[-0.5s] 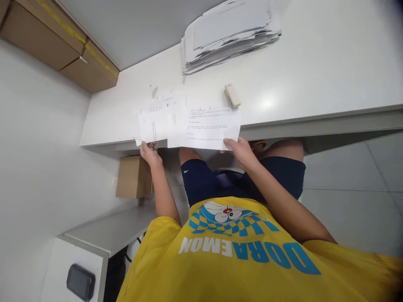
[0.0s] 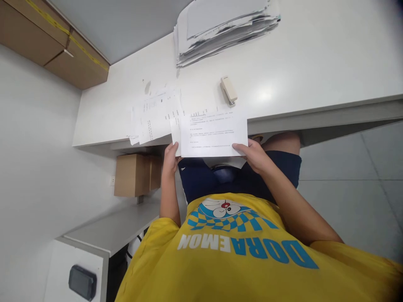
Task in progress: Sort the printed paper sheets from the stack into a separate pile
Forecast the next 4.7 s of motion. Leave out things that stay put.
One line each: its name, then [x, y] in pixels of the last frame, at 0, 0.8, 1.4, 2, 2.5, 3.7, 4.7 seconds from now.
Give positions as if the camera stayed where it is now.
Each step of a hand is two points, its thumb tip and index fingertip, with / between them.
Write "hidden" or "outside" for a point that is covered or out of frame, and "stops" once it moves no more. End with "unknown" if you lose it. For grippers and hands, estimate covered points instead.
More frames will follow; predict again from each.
bunch of printed paper sheets: [212, 134] [245, 81] [239, 85] [237, 85] [237, 102] [274, 100] [278, 96]
small beige stapler: [229, 90] [229, 90] [229, 90] [229, 90] [229, 90] [229, 90] [229, 80]
left hand: [178, 140]/[181, 143] [206, 103]/[201, 100] [205, 97]/[198, 99] [205, 101]/[199, 101] [201, 109]/[195, 107] [221, 113]/[221, 102] [236, 98]/[246, 80]
right hand: [230, 145]/[228, 142] [270, 94]/[275, 83] [272, 88]/[279, 85] [265, 93]/[272, 85] [268, 107]/[270, 105] [321, 103]/[321, 95] [320, 99]/[321, 92]

